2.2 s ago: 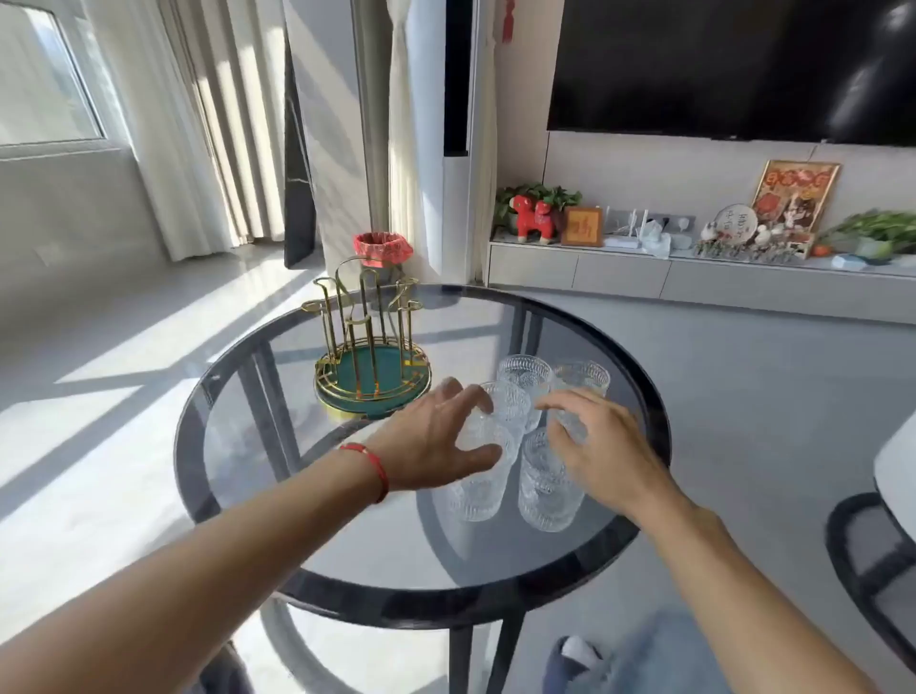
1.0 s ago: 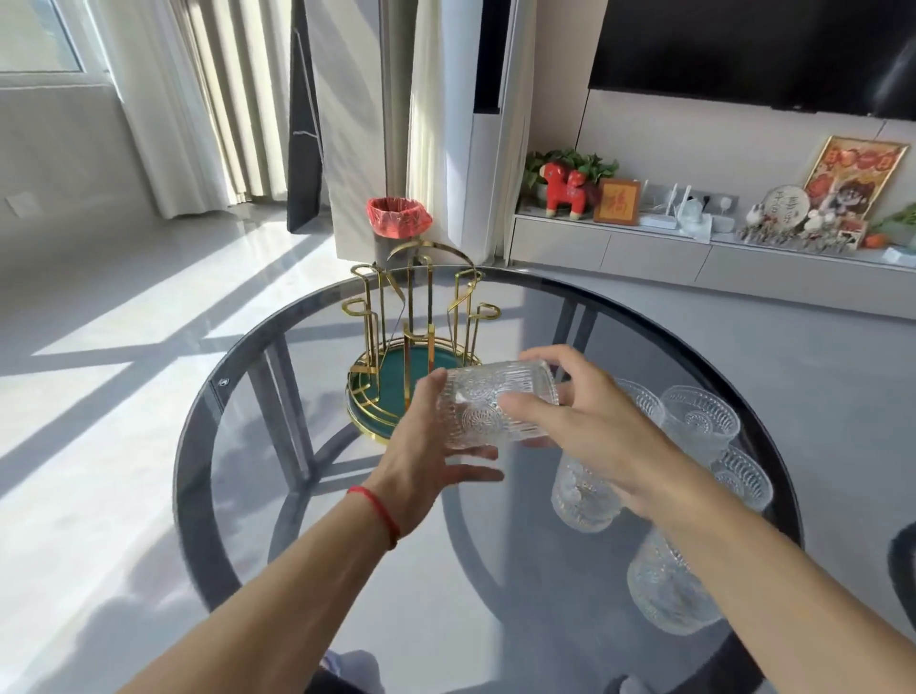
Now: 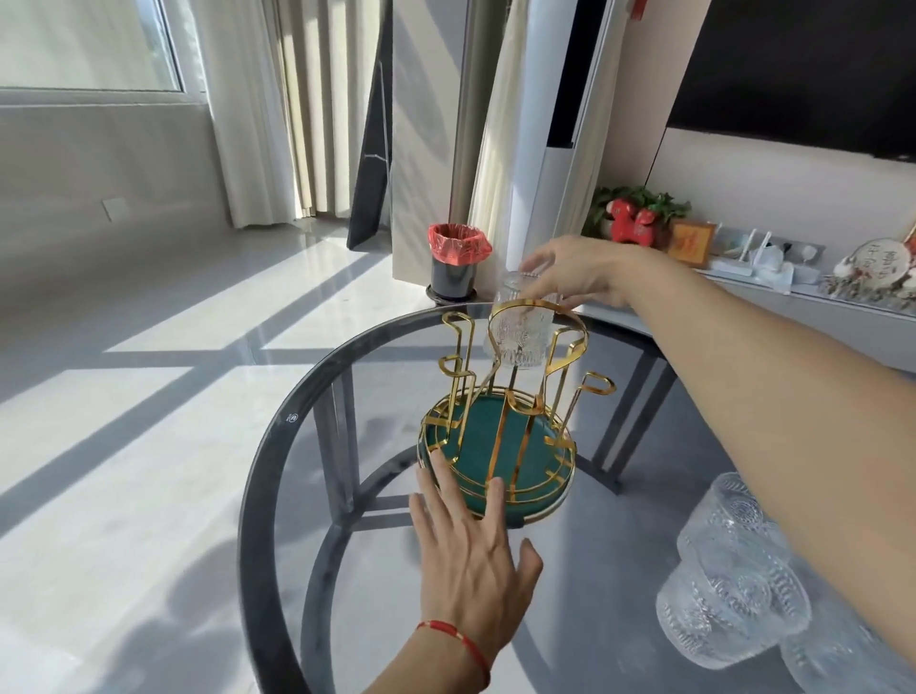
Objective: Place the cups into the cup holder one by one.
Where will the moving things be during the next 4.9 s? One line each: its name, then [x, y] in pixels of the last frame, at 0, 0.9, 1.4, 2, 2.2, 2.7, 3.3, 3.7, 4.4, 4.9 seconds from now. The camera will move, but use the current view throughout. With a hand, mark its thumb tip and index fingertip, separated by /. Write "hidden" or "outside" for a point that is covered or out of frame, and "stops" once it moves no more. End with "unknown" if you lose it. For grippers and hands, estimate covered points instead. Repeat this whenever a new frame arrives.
ribbed clear glass cup: [521, 321] [514, 343] stops
ribbed clear glass cup: outside outside outside outside outside [607, 566] [627, 293] [468, 269] [459, 342] [456, 352]
left hand: [528, 533]/[496, 474] [541, 556]/[513, 467] [743, 688]/[725, 614] outside/[834, 646] outside/[814, 639] [605, 527]/[568, 488] [512, 533]/[496, 479] [518, 528]/[504, 480] [505, 531]/[498, 482] [512, 546]/[497, 479]
right hand: [512, 313]/[512, 276] [587, 298]/[573, 284] outside outside outside [704, 605]/[660, 556] [675, 264]/[688, 230] [452, 230]/[484, 214] [435, 327]/[450, 288] [484, 332]/[482, 295]

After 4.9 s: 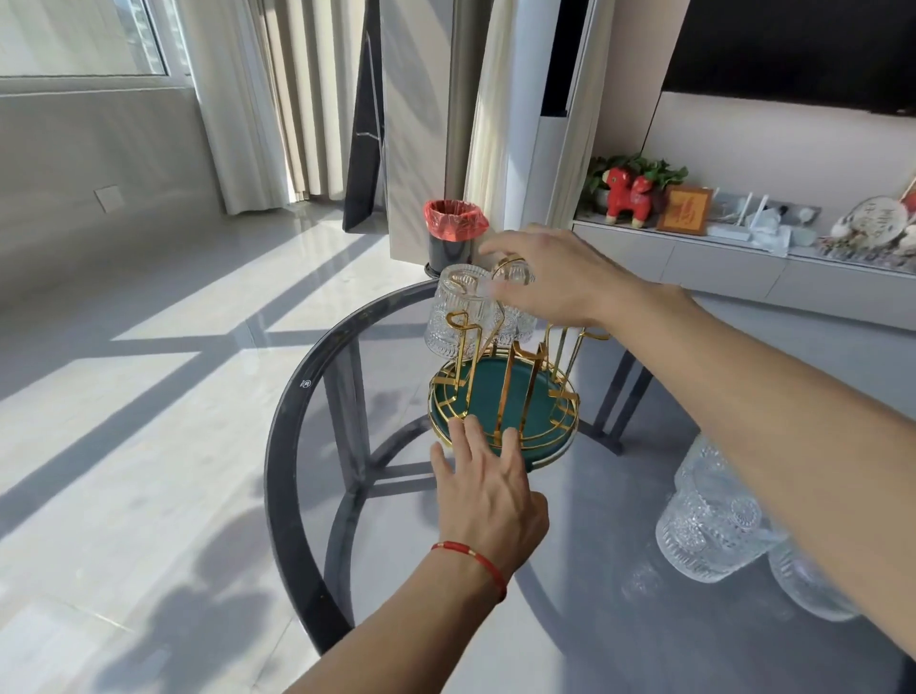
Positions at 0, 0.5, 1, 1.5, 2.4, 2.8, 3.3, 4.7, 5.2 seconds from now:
ribbed clear glass cup: [713, 529] [713, 529] [715, 519] [646, 485] [643, 259] [589, 277] [568, 315] stops
ribbed clear glass cup: [819, 577] [819, 577] [819, 577] [819, 577] [819, 577] [819, 577] [819, 577] [846, 558] [728, 545]
left hand: [520, 486]/[504, 428] [637, 510]/[635, 460] [762, 559]/[707, 446] [696, 480]/[608, 423] [562, 499]/[534, 424] [564, 499]/[535, 424] [563, 499]/[534, 425] [706, 563]/[712, 532] [768, 559]/[693, 493]
right hand: [486, 286]/[482, 252] [788, 476]/[757, 460] [766, 514]/[751, 467] [689, 474]/[659, 467] [655, 237]/[675, 206] [595, 271]/[606, 223] [577, 332]/[556, 266] [819, 575]/[866, 514] [731, 602]/[718, 481]

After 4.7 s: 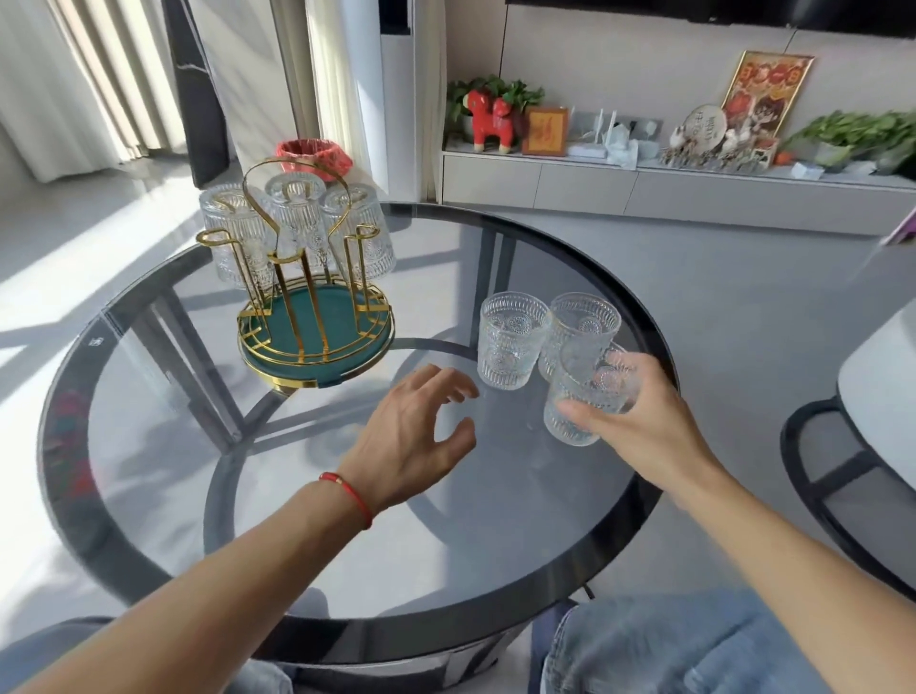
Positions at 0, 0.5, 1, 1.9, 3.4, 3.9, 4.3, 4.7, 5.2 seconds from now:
ribbed clear glass cup: [590, 393] [472, 397] [374, 280] [230, 251] [234, 277] stops
ribbed clear glass cup: [578, 335] [578, 335] [578, 335] hidden [580, 338] [552, 313] [412, 344] [392, 213] [347, 246]
left hand: [468, 419]/[473, 393] [469, 392]/[445, 361] [262, 311]/[316, 313] [347, 422]/[353, 379] [453, 408]/[458, 368] [480, 371]/[446, 322] [394, 316]/[405, 319] [389, 410]/[372, 338] [396, 405]/[379, 338]
right hand: [557, 408]/[603, 356] [453, 437]/[463, 346] [384, 271]/[416, 237] [190, 236]/[230, 183] [550, 363]/[597, 323] [530, 358]/[563, 278] [438, 327]/[445, 309] [387, 194]/[437, 155] [323, 239]/[356, 184]

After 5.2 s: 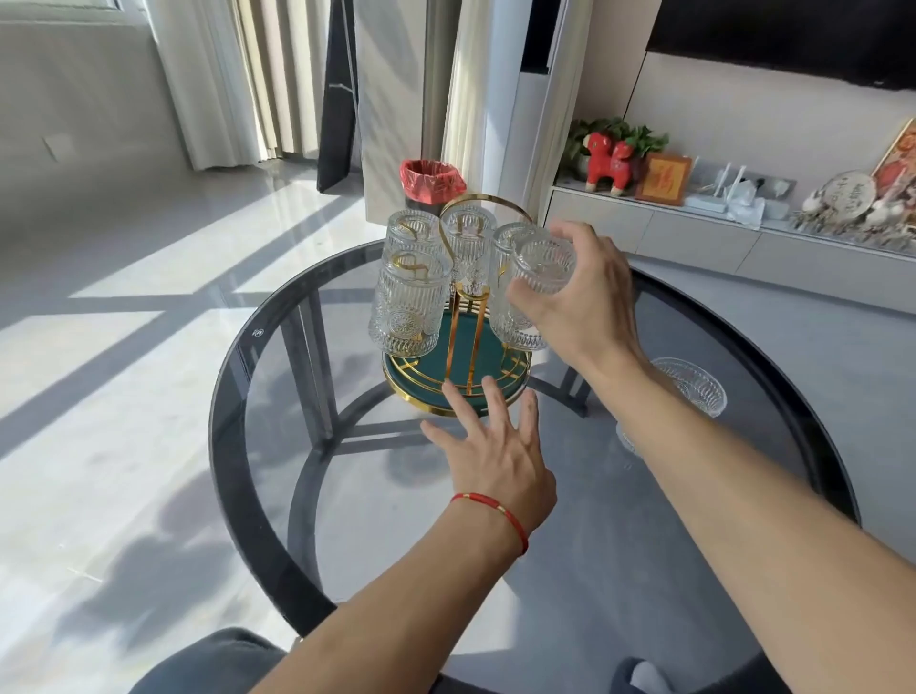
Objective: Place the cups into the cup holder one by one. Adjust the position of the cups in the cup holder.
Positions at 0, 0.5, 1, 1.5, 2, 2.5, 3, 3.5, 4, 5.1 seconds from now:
ribbed clear glass cup: [531, 291] [532, 315] [532, 315] [532, 315] [532, 315] [532, 315] [532, 315] [532, 315] [532, 315] [541, 314]
ribbed clear glass cup: [676, 402] [676, 402] [672, 411] [615, 414] [572, 387] [517, 278] [473, 307] [465, 333] stops
left hand: [533, 455]/[525, 382] [534, 458]/[522, 398] [584, 446]/[578, 416] [643, 438]/[573, 367] [543, 395]/[531, 357] [498, 480]/[519, 437] [492, 467]/[506, 435] [500, 462]/[495, 432] [510, 469]/[500, 422] [500, 454]/[488, 395]
right hand: [510, 281]/[547, 230] [534, 317]/[572, 264] [642, 411]/[710, 370] [597, 470]/[617, 379] [616, 379]/[605, 360] [513, 237]/[558, 205] [439, 284]/[476, 239] [465, 287]/[487, 270] [528, 320]/[559, 268] [534, 308]/[557, 258]

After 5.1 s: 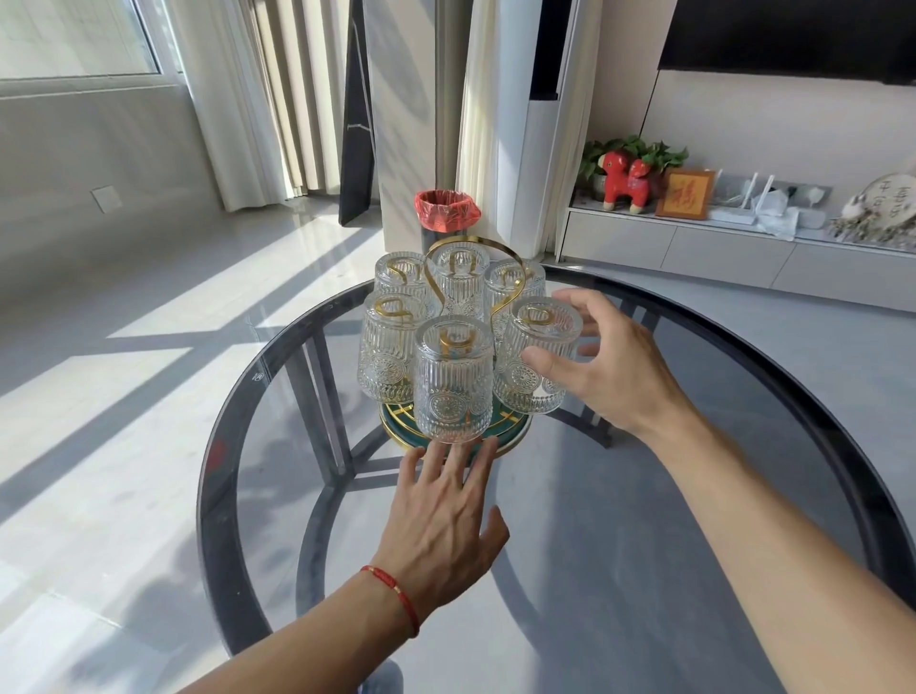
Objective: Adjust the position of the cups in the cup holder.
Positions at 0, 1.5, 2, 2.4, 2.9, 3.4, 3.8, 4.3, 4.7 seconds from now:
right hand: [525, 352]/[549, 296] [566, 270]/[532, 261] [513, 260]/[518, 271] [537, 260]/[529, 275] [509, 256]/[533, 276] [513, 262]/[533, 279] [513, 265]/[531, 284] [458, 196]/[446, 252] [446, 183]/[446, 258]

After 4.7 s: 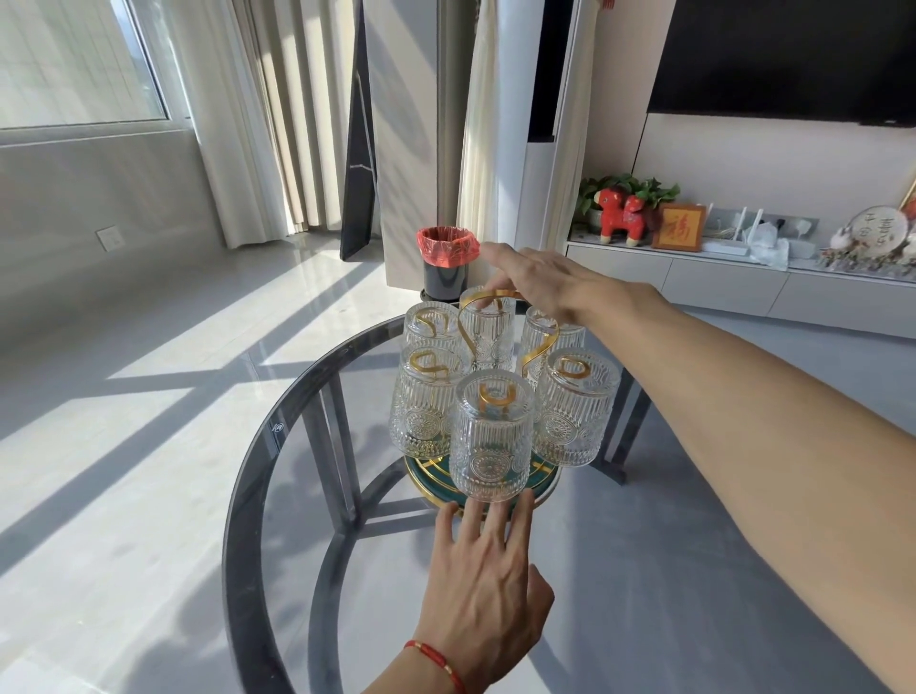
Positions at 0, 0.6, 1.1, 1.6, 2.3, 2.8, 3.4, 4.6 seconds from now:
ribbed clear glass cup: [432, 332] [432, 332] [432, 332] [432, 335] [423, 333] [423, 332] [421, 332] [411, 334]
left hand: [531, 581]/[522, 501] [531, 579]/[521, 500] [532, 580]/[520, 501] [532, 584]/[521, 503] [530, 583]/[517, 502] [529, 581]/[518, 502] [529, 583]/[518, 503] [524, 585]/[524, 525]
right hand: [480, 239]/[475, 308] [481, 240]/[474, 304] [479, 238]/[467, 303] [429, 251]/[431, 322] [402, 256]/[420, 316] [417, 246]/[427, 319] [409, 254]/[425, 321] [413, 444]/[402, 356]

